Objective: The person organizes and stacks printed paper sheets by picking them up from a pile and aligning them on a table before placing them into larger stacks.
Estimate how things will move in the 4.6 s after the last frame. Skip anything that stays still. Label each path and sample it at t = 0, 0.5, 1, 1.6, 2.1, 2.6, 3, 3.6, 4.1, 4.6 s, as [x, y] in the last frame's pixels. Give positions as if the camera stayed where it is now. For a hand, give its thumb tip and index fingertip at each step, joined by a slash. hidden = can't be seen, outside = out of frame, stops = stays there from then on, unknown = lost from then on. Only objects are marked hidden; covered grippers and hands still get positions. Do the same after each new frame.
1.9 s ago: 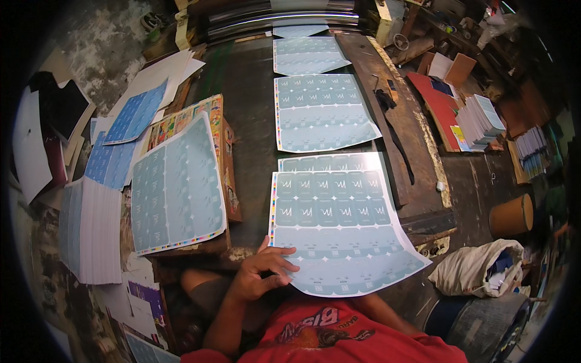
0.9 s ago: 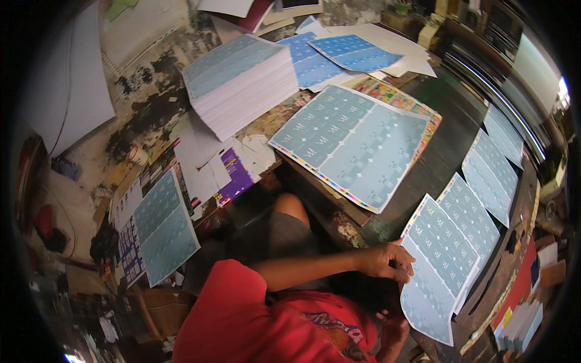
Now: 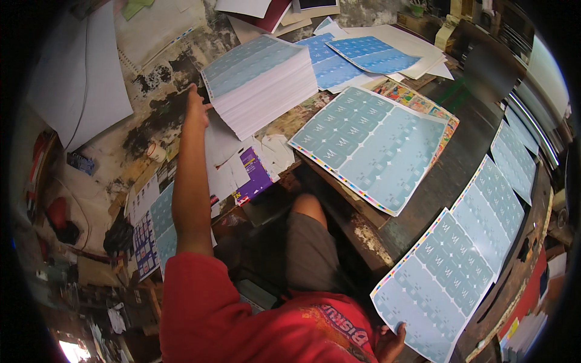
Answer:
teal printed sheet: [434, 286] [464, 269] [484, 233] [521, 189] stops
bunch of teal printed sheets: [250, 64] [253, 68] [263, 62] [285, 83] [371, 126] [394, 133] stops
teal printed sheet: hidden hidden hidden hidden hidden hidden hidden [529, 182] [518, 205] [544, 154]
left hand: [191, 83]/[199, 96] [200, 81]/[205, 93] [235, 81]/[238, 83] [285, 124]/[289, 121] [344, 165]/[337, 156] [397, 214]/[398, 163] [393, 219]/[400, 201] [411, 236]/[418, 197] [390, 197]/[393, 192] [401, 199]/[401, 208]
right hand: [405, 326]/[392, 322] [423, 316]/[408, 308] [461, 284]/[450, 279] [319, 89]/[311, 97] [407, 157]/[403, 155] [456, 177]/[459, 178] [455, 242]/[445, 241] [455, 246]/[444, 250] [475, 237]/[462, 234] [484, 223]/[472, 217]

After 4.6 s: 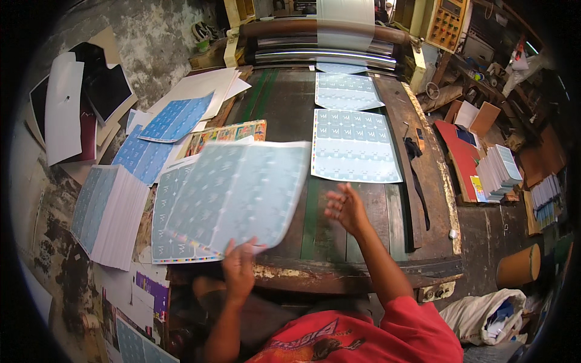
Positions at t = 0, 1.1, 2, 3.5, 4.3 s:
teal printed sheet: [238, 195] [358, 181] [333, 101] stops
teal printed sheet: hidden [208, 196] [355, 245] [332, 104] [332, 104]
teal printed sheet: hidden hidden hidden [351, 259] [360, 233]
left hand: [249, 246]/[259, 247] [219, 235]/[232, 235] [250, 250]/[247, 233] [264, 258]/[245, 229] [260, 241]/[251, 230]
right hand: [348, 186]/[335, 188] [361, 222]/[352, 224] [354, 296]/[343, 298] [356, 310]/[348, 309] [381, 274]/[367, 274]

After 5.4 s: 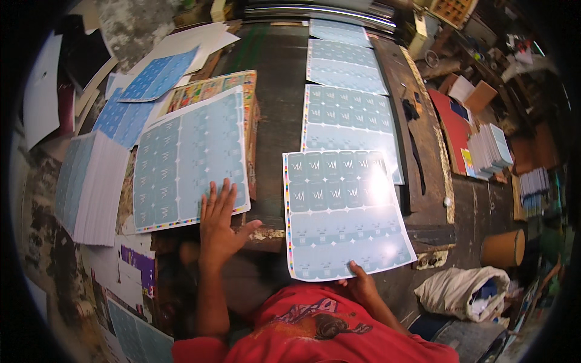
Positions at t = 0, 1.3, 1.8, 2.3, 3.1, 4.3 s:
teal printed sheet: [343, 215] [370, 141] [350, 138] [339, 30] stops
teal printed sheet: hidden hidden hidden [187, 156] [351, 190] [349, 58]
left hand: [260, 223]/[237, 187] [268, 179]/[257, 173] [241, 198]/[236, 187] [222, 200]/[227, 191] [244, 212]/[233, 188] [266, 224]/[240, 186]
right hand: [352, 262]/[343, 264] [390, 208]/[379, 207] [310, 188]/[311, 166] [347, 177]/[344, 169] [349, 235]/[333, 241] [346, 234]/[336, 236]

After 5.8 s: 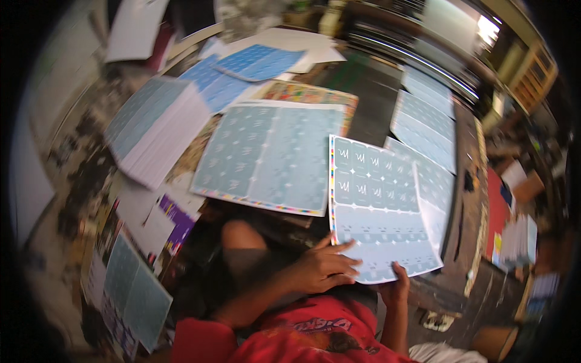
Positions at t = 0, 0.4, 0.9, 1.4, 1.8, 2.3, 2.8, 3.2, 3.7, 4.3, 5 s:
teal printed sheet: [377, 209] [390, 253] [395, 257] [403, 233] [410, 216] [437, 165] stops
teal printed sheet: hidden hidden hidden hidden hidden [363, 189] [394, 254] [401, 249] [412, 227] [408, 152] [408, 152]
left hand: [349, 278]/[354, 265] [316, 226]/[314, 197] [307, 203]/[307, 195] [314, 188]/[308, 177] [285, 191]/[282, 182] [329, 260]/[330, 258] [322, 227]/[316, 188] [304, 203]/[306, 191] [299, 193]/[298, 183] [307, 208]/[309, 193] [351, 241]/[354, 235]
right hand: [400, 261]/[389, 254] [374, 296]/[364, 295] [371, 300]/[359, 299] [392, 264]/[372, 262] [394, 254]/[389, 251] [394, 259]/[384, 248] [377, 297]/[366, 296] [383, 291]/[369, 288] [394, 273]/[391, 267] [363, 296]/[300, 308] [410, 227]/[394, 218]

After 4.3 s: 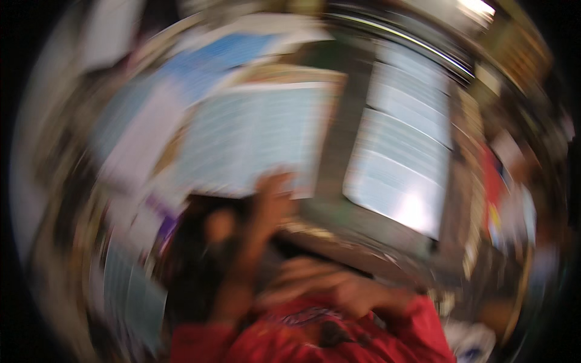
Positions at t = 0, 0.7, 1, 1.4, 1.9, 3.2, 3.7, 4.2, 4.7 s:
teal printed sheet: hidden [253, 181] [377, 181] [355, 236] [367, 179] [466, 118] stops
teal printed sheet: hidden hidden hidden hidden hidden [392, 223] [400, 190] [404, 60] [404, 60]
teal printed sheet: hidden hidden hidden hidden hidden hidden hidden [332, 152] [393, 229]
left hand: [293, 191]/[293, 175] [341, 224]/[343, 217] [320, 221]/[322, 192] [320, 198]/[314, 180] [318, 181]/[313, 177] [292, 202]/[292, 180] [288, 184]/[289, 178] [323, 232]/[322, 231] [299, 202]/[297, 180]
right hand: [352, 287]/[284, 301] [404, 205]/[387, 197] [388, 241]/[379, 239] [396, 247]/[384, 252] [410, 212]/[400, 210] [378, 265]/[364, 265] [401, 236]/[384, 235] [398, 239]/[384, 228] [375, 278]/[364, 276]

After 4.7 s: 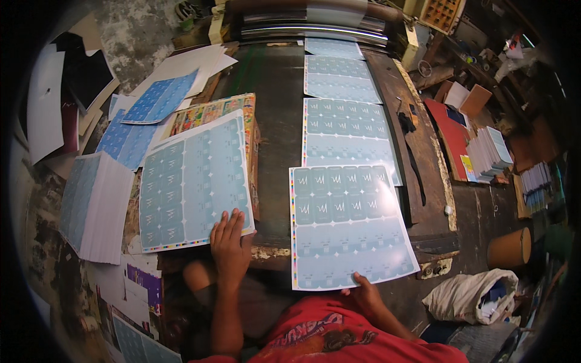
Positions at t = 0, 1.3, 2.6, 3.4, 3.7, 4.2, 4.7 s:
bunch of teal printed sheets: [195, 186] [195, 186] [195, 186] [198, 184] [196, 201] [198, 185] [176, 200]
teal printed sheet: [350, 227] [333, 80] stops
teal printed sheet: hidden [235, 178] [351, 212] [339, 154] [339, 154] [342, 136] [352, 120]
left hand: [252, 234]/[241, 216] [266, 249]/[266, 245] [248, 229]/[238, 214] [241, 220]/[231, 211] [248, 222]/[238, 216] [246, 234]/[240, 219] [228, 218]/[237, 220]
right hand: [356, 273]/[346, 274] [377, 244]/[367, 235] [380, 260]/[365, 261] [228, 110]/[225, 115] [190, 146]/[191, 119] [305, 170]/[306, 154] [329, 165]/[331, 154]

